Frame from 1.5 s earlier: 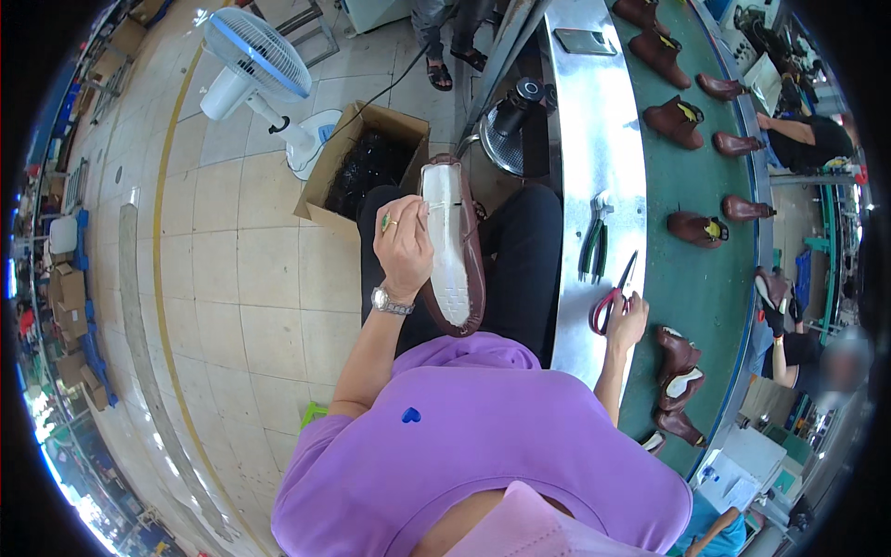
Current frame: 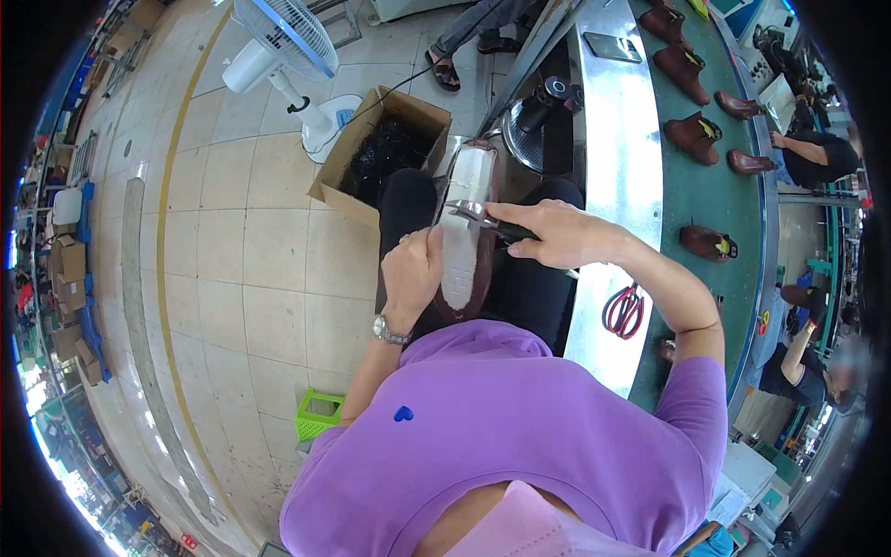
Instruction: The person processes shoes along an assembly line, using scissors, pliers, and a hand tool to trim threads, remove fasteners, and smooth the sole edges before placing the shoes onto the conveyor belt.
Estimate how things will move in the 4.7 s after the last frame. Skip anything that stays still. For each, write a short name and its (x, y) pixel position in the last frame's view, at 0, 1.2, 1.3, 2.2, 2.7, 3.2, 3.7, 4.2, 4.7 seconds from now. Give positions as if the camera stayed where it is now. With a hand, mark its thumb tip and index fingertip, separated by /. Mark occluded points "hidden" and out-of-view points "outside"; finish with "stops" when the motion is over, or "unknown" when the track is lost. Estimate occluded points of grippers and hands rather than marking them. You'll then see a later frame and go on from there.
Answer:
brown leather boot with white insole: (465, 230) (464, 233) (465, 230) (469, 231) (468, 218) (466, 219) (525, 195) (532, 168) (527, 180)
green-handled pliers: (494, 223) (472, 161) (472, 158) (468, 196) (454, 230) (465, 258) (558, 241) (577, 211) (569, 211)
left hand: (441, 230)/(433, 244) (456, 199)/(465, 186) (456, 200)/(465, 185) (439, 226)/(470, 219) (444, 246)/(456, 227) (459, 269)/(459, 242) (534, 234)/(539, 195) (549, 149)/(528, 149) (516, 210)/(534, 157)
right hand: (515, 245)/(489, 200) (491, 177)/(448, 143) (488, 179)/(446, 143) (503, 219)/(444, 182) (506, 248)/(434, 217) (503, 269)/(436, 253) (571, 279)/(572, 226) (574, 212)/(571, 182) (564, 219)/(571, 184)

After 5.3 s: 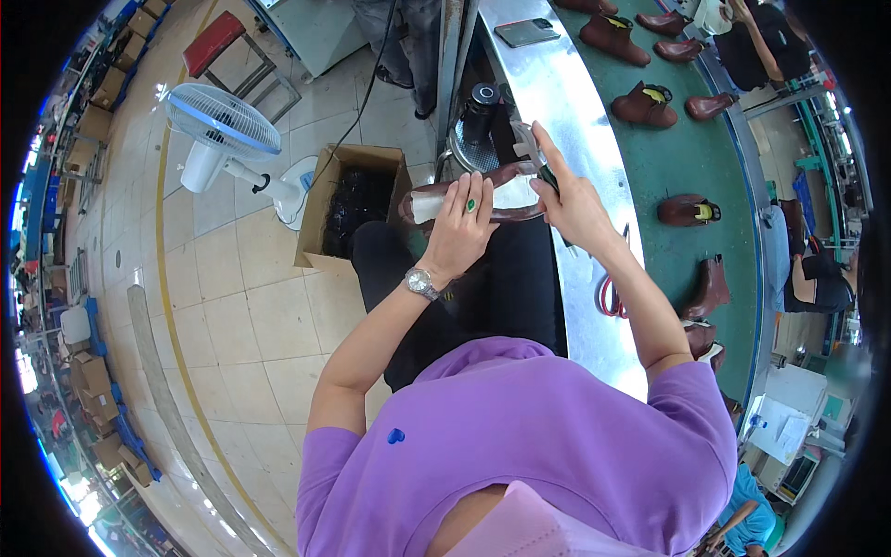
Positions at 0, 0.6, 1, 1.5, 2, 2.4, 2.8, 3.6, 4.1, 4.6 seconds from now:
brown leather boot with white insole: (484, 196) (486, 192) (483, 188) (483, 187) (480, 183) (476, 186) (468, 198) (449, 216) (451, 229) (638, 241)
green-handled pliers: (539, 164) (521, 163) (504, 180) (484, 179) (458, 174) (446, 187) (504, 148) (575, 207) (587, 225) (587, 225)
left hand: (495, 224)/(489, 182) (497, 220)/(488, 180) (497, 216)/(490, 182) (455, 208)/(453, 176) (444, 225)/(413, 182) (445, 277)/(412, 241) (463, 269)/(426, 231) (470, 287)/(427, 222) (473, 309)/(448, 252) (511, 273)/(503, 216)
right hand: (536, 198)/(531, 137) (526, 196)/(512, 139) (517, 200)/(496, 146) (501, 204)/(480, 149) (478, 206)/(461, 146) (468, 202)/(441, 149) (520, 169)/(493, 117) (573, 229)/(574, 198) (481, 319)/(484, 239) (630, 284)/(666, 266)

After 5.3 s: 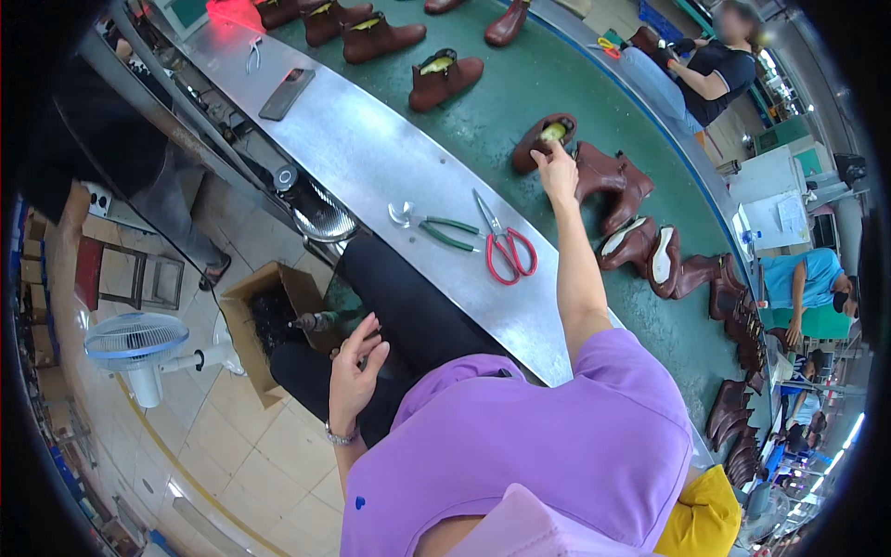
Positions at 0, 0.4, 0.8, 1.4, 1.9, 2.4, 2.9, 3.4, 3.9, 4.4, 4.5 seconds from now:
brown leather boot with white insole: (542, 142) (529, 145) (370, 310) (338, 336) (378, 340) (400, 361) (390, 358) (401, 375) (392, 379) (400, 372) (400, 371)
left hand: (385, 348)/(373, 317) (381, 350)/(362, 316) (388, 344)/(332, 279) (382, 375)/(307, 334) (417, 394)/(362, 334) (412, 366)/(387, 355) (399, 357)/(380, 350) (409, 384)/(391, 365) (430, 400)/(411, 395) (427, 382)/(391, 364) (427, 389)/(379, 355)
right hand: (537, 151)/(549, 143) (566, 104)/(574, 129) (343, 255)/(395, 260) (354, 299)/(334, 277) (380, 333)/(355, 278) (419, 350)/(397, 344) (398, 340)/(383, 337) (365, 362)/(374, 355) (372, 387)/(376, 381) (361, 369)/(347, 367) (359, 364)/(337, 364)

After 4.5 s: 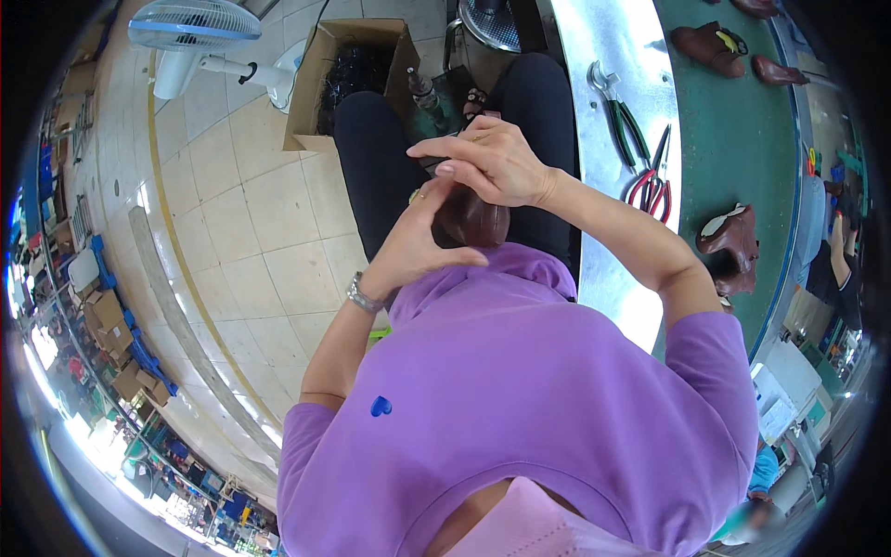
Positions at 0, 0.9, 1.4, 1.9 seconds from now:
brown leather boot with white insole: (473, 212) (439, 140) (377, 136) (411, 133)
left hand: (482, 250)/(460, 179) (458, 209)/(409, 117) (352, 156)/(354, 123) (383, 67)/(409, 77)
right hand: (442, 173)/(417, 156) (545, 106)/(506, 95) (500, 130)/(481, 122) (483, 131)/(472, 118)

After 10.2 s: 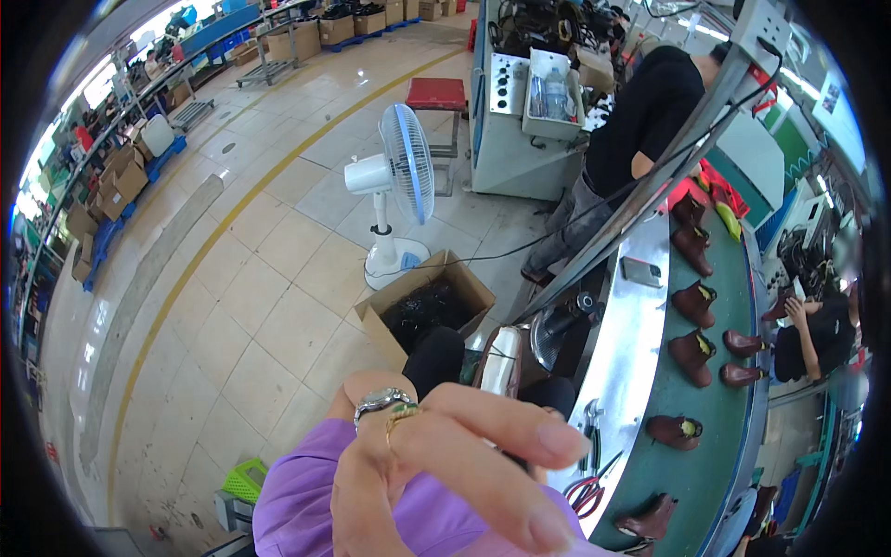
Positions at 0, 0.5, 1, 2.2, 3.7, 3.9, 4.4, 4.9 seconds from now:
brown leather boot with white insole: (501, 362) (501, 362) (501, 362) (496, 412) (500, 413) (503, 411) (497, 409) (495, 400)
green-handled pliers: (592, 434) (592, 434) (602, 421) (547, 331) (553, 337) (558, 297) (547, 311) (607, 377)
left hand: outside outside (495, 350)/(508, 322) (510, 354)/(517, 342) (525, 348)/(527, 346) (522, 347)/(528, 338) (515, 356)/(524, 336) (477, 377)/(473, 345)
right hand: (559, 417)/(548, 415) (528, 421)/(526, 418) (578, 435)/(601, 426) (540, 399)/(542, 374) (558, 401)/(558, 363) (559, 371)/(573, 323) (545, 383)/(547, 334) (565, 422)/(600, 393)

